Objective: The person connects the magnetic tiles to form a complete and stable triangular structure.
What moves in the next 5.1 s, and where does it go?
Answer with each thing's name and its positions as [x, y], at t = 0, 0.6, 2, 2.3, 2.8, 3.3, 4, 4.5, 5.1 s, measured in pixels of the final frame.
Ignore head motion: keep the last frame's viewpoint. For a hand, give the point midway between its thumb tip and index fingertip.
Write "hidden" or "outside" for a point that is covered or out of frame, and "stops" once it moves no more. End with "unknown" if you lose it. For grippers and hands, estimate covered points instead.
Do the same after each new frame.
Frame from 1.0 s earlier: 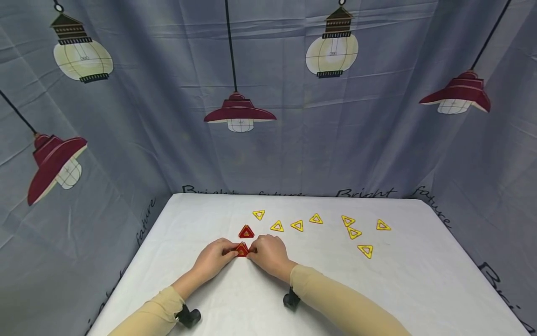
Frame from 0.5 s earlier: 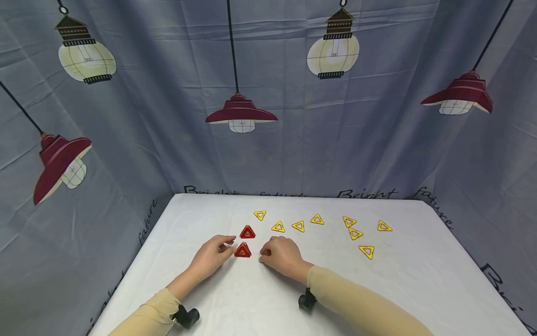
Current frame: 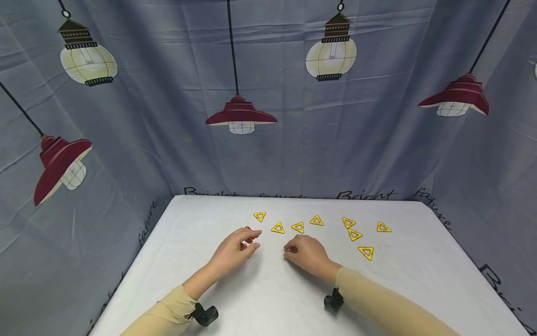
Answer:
yellow and red triangular magnetic tile: [278, 229] [278, 229] [278, 227] [280, 231] [283, 254] [291, 280] stops
yellow and red triangular magnetic tile: [316, 221] [316, 221] [316, 221] [316, 221] [316, 221] [316, 221] [316, 221] [317, 227] [316, 253]
left hand: [265, 240] [294, 241] [291, 240] [292, 245] [294, 273] [300, 300] [296, 282] stops
right hand: [289, 254] [317, 237] [320, 230] [320, 230] [320, 230] [320, 230] [321, 230] [322, 238] [323, 268]

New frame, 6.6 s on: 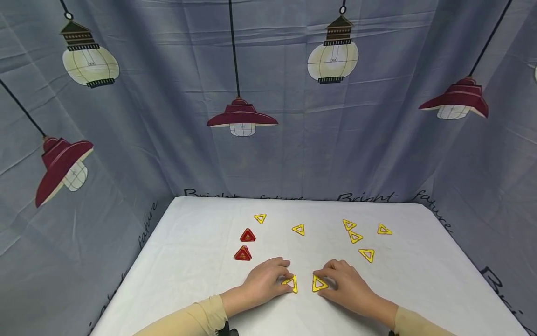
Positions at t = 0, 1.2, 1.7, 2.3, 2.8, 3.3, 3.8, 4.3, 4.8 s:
yellow and red triangular magnetic tile: [318, 284] [317, 280] [316, 281] [315, 278] [310, 284] [307, 283] stops
right hand: [320, 286] [318, 281] [317, 283] [316, 281] [313, 285] [310, 288] stops

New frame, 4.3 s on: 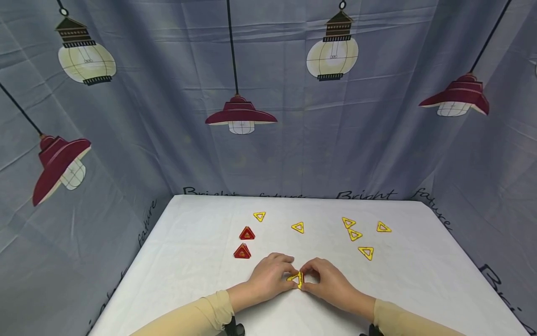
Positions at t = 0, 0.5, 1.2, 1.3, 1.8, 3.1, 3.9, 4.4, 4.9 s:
yellow and red triangular magnetic tile: [295, 279] [297, 279] [304, 273] stops
yellow and red triangular magnetic tile: [301, 279] [304, 279] [310, 273] stops
yellow and red triangular magnetic tile: [299, 228] [299, 228] [299, 228] [299, 228] [299, 228] [297, 233] [283, 259] [282, 261] [282, 264]
left hand: [302, 282] [304, 281] [310, 275] [313, 273] [310, 253] [304, 244] [290, 274] [287, 274] [288, 266]
right hand: [305, 282] [306, 283] [314, 277] stops

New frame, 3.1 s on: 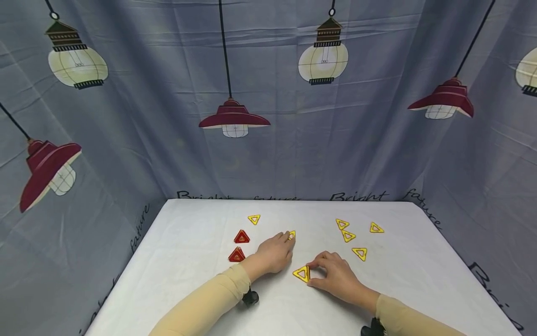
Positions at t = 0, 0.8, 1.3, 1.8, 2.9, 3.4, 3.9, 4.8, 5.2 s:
yellow and red triangular magnetic tile: [291, 235] [277, 262] [277, 264] [277, 266] [277, 266] [278, 264] [283, 263] [299, 266] [300, 266]
left hand: [298, 246] [285, 276] [282, 277] [283, 268] [284, 269] [285, 268] [289, 267] [300, 272] [302, 272]

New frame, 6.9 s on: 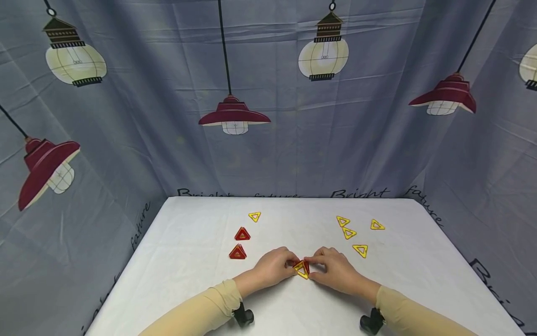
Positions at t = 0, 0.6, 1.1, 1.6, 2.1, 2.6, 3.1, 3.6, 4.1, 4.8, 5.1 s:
yellow and red triangular magnetic tile: [255, 217] [255, 217] [255, 217] [255, 217] [255, 217] [261, 217] [266, 218] [280, 230] [282, 243] [282, 266] [281, 272]
left hand: [303, 270] [303, 268] [303, 266] [303, 262] [285, 230] [273, 218] [279, 225] [289, 239] [290, 256] [287, 277] [283, 282]

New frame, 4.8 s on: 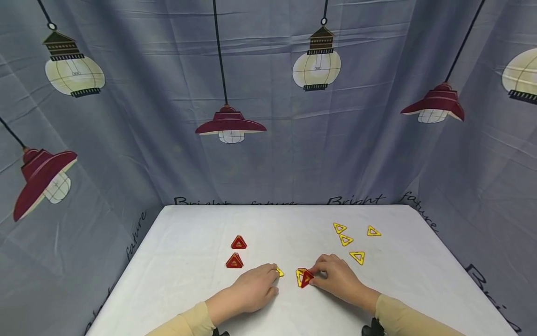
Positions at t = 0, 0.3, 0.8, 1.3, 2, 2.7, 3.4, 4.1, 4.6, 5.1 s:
left hand: [283, 284] [280, 289] [279, 285] [281, 279] [279, 282] [279, 282] [280, 278] [279, 273] [284, 278] [291, 279]

